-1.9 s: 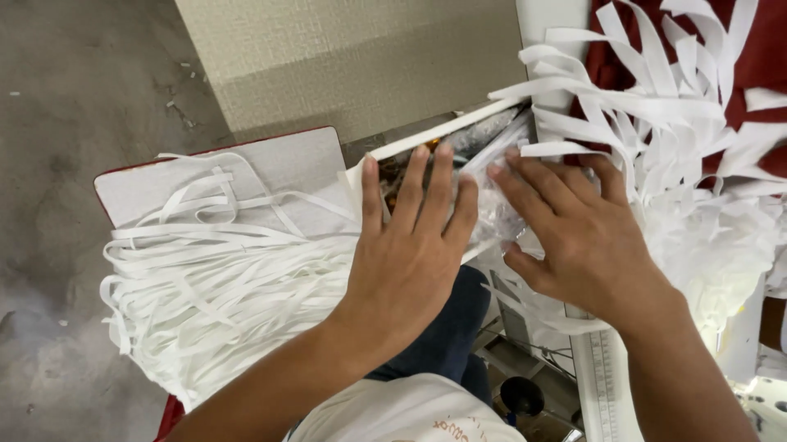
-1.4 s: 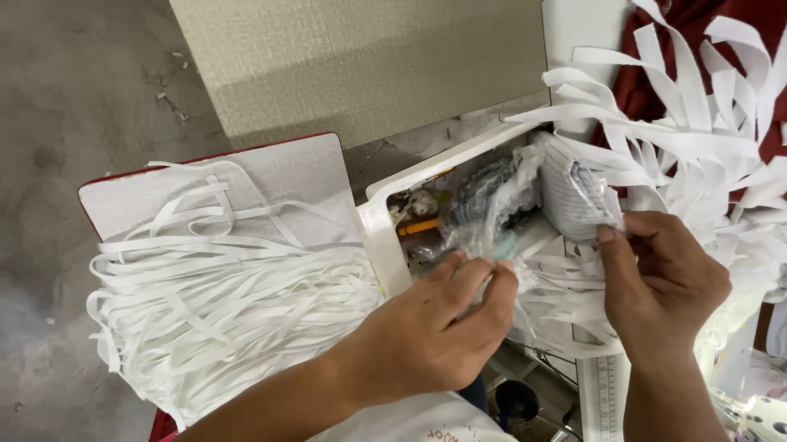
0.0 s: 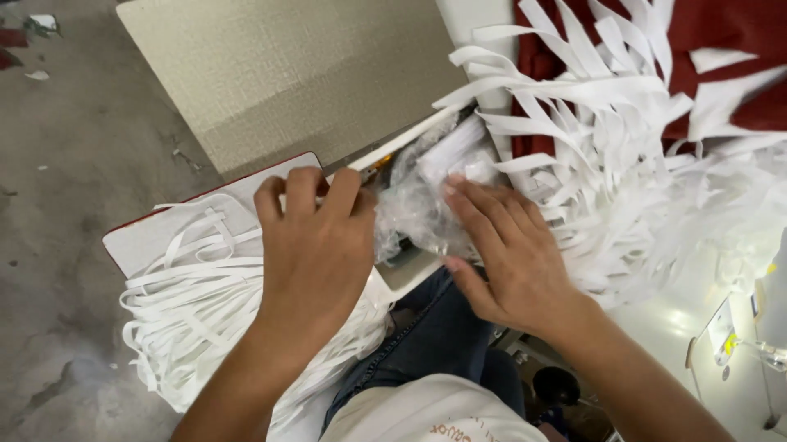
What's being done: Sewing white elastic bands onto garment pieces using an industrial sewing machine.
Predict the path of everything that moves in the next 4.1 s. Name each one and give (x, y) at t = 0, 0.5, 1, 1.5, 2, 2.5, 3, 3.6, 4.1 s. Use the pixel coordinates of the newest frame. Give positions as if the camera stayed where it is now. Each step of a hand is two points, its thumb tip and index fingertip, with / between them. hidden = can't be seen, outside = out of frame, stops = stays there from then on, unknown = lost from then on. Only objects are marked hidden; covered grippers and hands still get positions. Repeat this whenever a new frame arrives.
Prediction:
white plastic drawer: (400, 209) (376, 216) (468, 189) hidden hidden hidden hidden hidden hidden
clear bag of white labels: (453, 157) (448, 184) hidden hidden hidden hidden hidden hidden hidden
clear bag of grey labels: (406, 203) (350, 197) hidden hidden hidden hidden hidden hidden hidden
left hand: (336, 198)/(352, 220) (363, 275)/(315, 213) (512, 175)/(504, 176) (543, 160)/(527, 140) (565, 305)/(563, 299) (622, 326)/(660, 281) (618, 336)/(642, 296) (712, 357)/(730, 335) (737, 344)/(732, 327)
right hand: (444, 259)/(447, 194) (404, 273)/(384, 242) (445, 244)/(477, 199) (654, 430)/(656, 403) (668, 436)/(681, 421) outside/(685, 425) (681, 441)/(694, 424) (620, 408)/(637, 396) (776, 367)/(761, 352)

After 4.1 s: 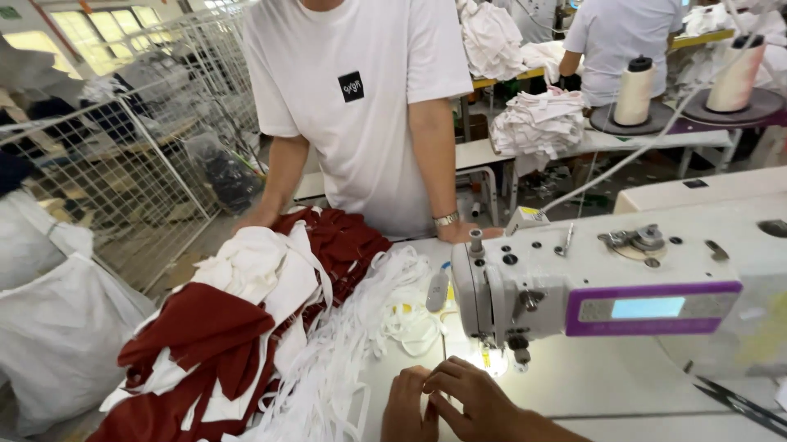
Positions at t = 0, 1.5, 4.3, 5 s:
left hand: (436, 392)/(437, 380) (438, 385)/(443, 370) (433, 386)/(440, 370) (449, 401)/(450, 392)
right hand: (431, 394)/(424, 394) (445, 390)/(440, 383) unknown

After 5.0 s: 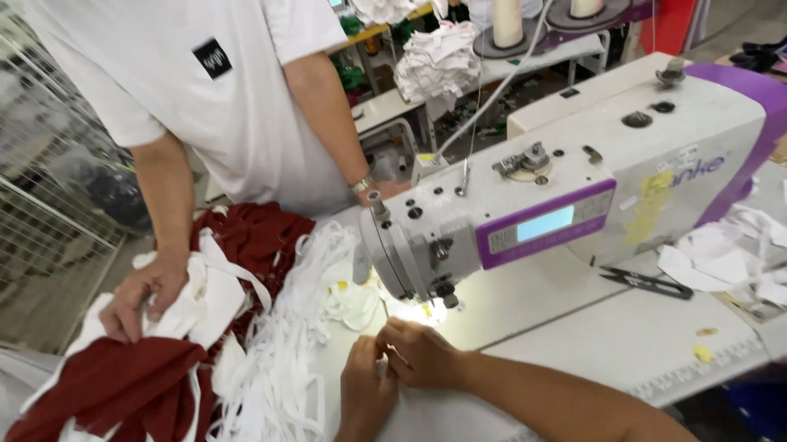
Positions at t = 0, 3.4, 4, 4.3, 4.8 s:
left hand: (392, 362)/(392, 353) (377, 357)/(378, 338) (384, 352)/(379, 341) (390, 363)/(389, 345) (294, 235)/(273, 202)

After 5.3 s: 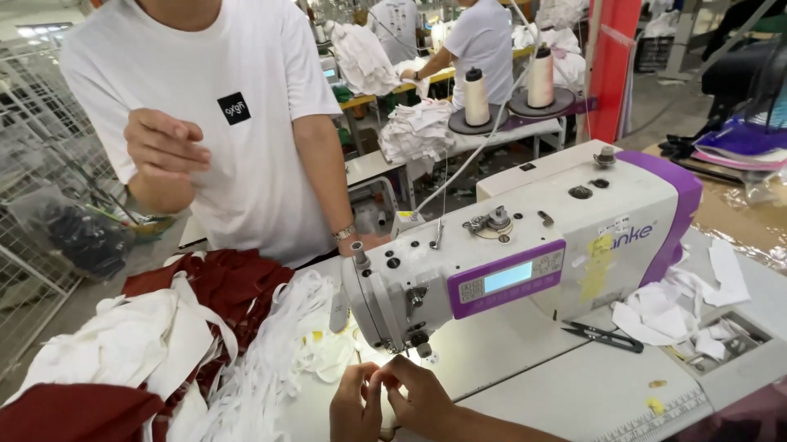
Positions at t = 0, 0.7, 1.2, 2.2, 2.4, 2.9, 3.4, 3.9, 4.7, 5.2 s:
left hand: (377, 372)/(381, 375) (381, 389)/(389, 386) (384, 390)/(389, 382) (323, 315)/(334, 323) (346, 313)/(344, 332) (320, 344)/(315, 337) (288, 364)/(281, 358) (224, 303)/(226, 305) (369, 301)/(369, 308) (305, 329)/(309, 332)
right hand: (391, 387)/(380, 383) (394, 383)/(390, 386) (394, 392)/(382, 392) (382, 409)/(378, 410) (378, 406)/(376, 408) (378, 409)/(375, 410) (379, 419)/(375, 422) (386, 422)/(384, 422) (420, 357)/(421, 348) (476, 324)/(481, 312)

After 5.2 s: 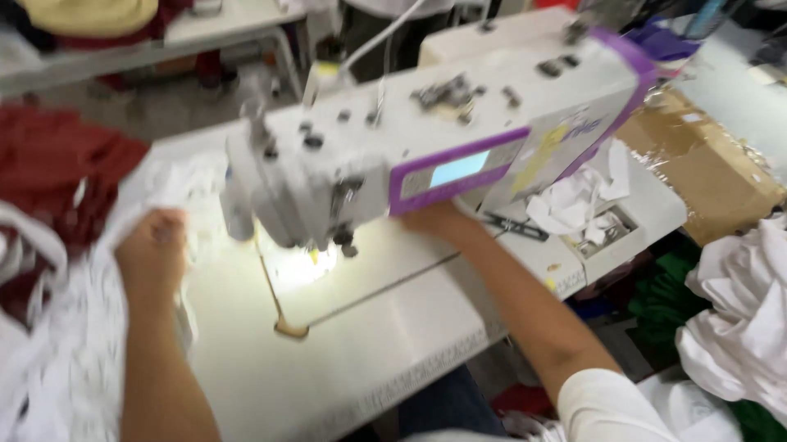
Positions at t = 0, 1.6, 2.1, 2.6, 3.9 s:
white elastic band: hidden (415, 227) (381, 231) (397, 241) (335, 251)
right hand: (401, 215)/(407, 202) (618, 252)/(606, 245) (640, 277)/(629, 271) (640, 275)/(625, 271) (425, 267)/(415, 259)

